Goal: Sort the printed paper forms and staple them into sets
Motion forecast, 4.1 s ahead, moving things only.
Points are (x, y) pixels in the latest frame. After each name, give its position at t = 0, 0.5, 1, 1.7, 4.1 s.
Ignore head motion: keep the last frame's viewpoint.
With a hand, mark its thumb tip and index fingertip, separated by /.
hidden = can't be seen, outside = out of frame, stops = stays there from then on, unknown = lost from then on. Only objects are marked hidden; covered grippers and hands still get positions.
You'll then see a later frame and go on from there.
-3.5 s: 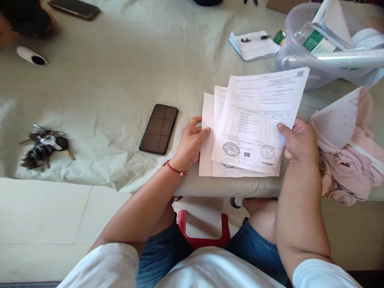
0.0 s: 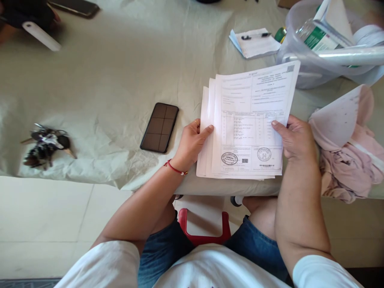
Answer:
stack of printed paper forms: (245, 125) (248, 130) (240, 130) (246, 123) (269, 108)
right hand: (268, 122)/(272, 116) (284, 115)/(289, 119) (267, 118)/(271, 122) (272, 133)/(279, 125) (273, 149)/(270, 136)

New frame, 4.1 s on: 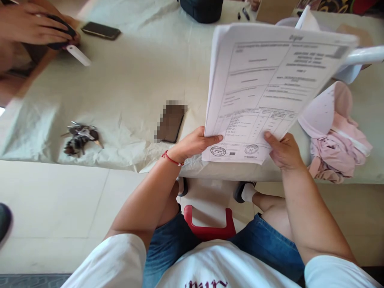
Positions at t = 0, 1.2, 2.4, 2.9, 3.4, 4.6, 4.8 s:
stack of printed paper forms: (258, 100) (251, 137) (248, 158) (247, 164) (245, 163) stops
right hand: (263, 132)/(261, 124) (277, 133)/(271, 132) (276, 131)/(280, 119) (240, 126)/(232, 121) (242, 129)/(230, 123) (239, 130)/(235, 133) (236, 133)/(230, 132)

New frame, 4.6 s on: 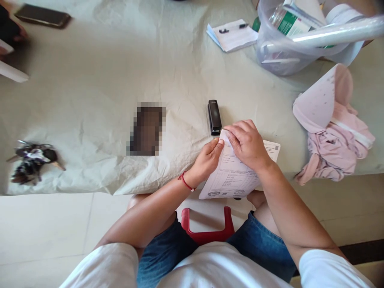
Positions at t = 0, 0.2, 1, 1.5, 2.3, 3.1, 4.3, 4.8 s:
stack of printed paper forms: (236, 170) (235, 170) (229, 153) (224, 156) (235, 159) (242, 160) (244, 161) (244, 161)
left hand: (227, 138)/(226, 149) (226, 137)/(223, 150) (194, 114)/(201, 122) (202, 116)/(199, 118) (202, 124)/(204, 132) (214, 135)/(208, 146) (203, 123)/(207, 128) (213, 119)/(220, 118)
right hand: (227, 133)/(223, 135) (224, 137)/(217, 134) (250, 127)/(248, 124) (242, 128)/(239, 128) (253, 132)/(249, 133) (259, 139)/(254, 141) (257, 139)/(258, 139) (258, 139)/(258, 140)

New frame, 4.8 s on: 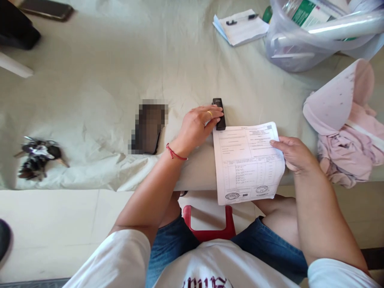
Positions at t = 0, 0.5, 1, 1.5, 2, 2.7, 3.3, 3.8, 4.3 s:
stack of printed paper forms: (248, 163) (248, 163) (248, 161) (248, 163) (243, 162) (233, 117) (242, 125) (249, 122) (247, 122)
left hand: (217, 119)/(224, 118) (220, 126)/(226, 118) (219, 128)/(224, 119) (219, 129)/(225, 120) (207, 109)/(212, 116) (216, 127)/(214, 127) (208, 122)/(202, 127) (203, 122)/(193, 113) unknown
right hand: (264, 141)/(264, 142) (264, 141)/(264, 142) (264, 141)/(264, 141) (264, 141)/(264, 141) (267, 147)/(260, 145) (268, 111)/(263, 109) (265, 120)/(272, 112) (274, 116)/(284, 104) (266, 118)/(272, 107)

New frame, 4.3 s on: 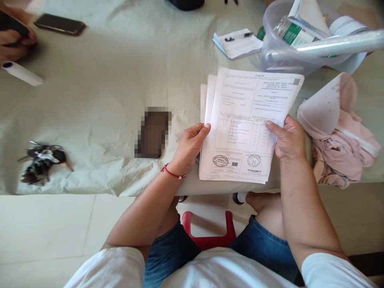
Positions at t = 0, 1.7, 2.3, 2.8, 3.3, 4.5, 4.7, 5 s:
stack of printed paper forms: (246, 126) (257, 144) (235, 135) (224, 131) (222, 118) (225, 144) (229, 199) (225, 194)
right hand: (264, 123)/(269, 114) (301, 138)/(306, 144) (201, 150)/(202, 146) (264, 114)/(264, 118) (246, 132)/(244, 123) (272, 141)/(272, 138) (266, 173)/(263, 172) (246, 178)/(246, 178)

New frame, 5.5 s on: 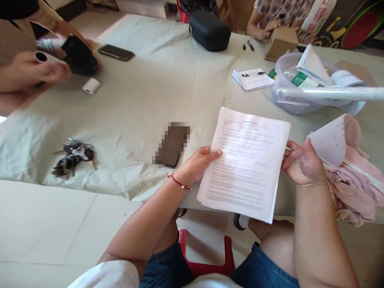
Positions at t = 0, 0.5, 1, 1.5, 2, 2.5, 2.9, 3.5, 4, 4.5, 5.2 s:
stack of printed paper forms: (245, 164) (245, 154) (259, 155) (243, 161) (244, 162) (251, 155) (253, 152) (252, 154) (244, 152) (245, 155) (250, 152)
left hand: (226, 152)/(226, 158) (218, 144)/(221, 148) (218, 144)/(220, 146) (221, 146)/(218, 144) (215, 145)/(216, 147) (212, 148)/(208, 137) (210, 149)/(210, 143) (215, 149)/(217, 148) (221, 145)/(212, 155) (219, 143)/(214, 151) (217, 147)/(211, 149)

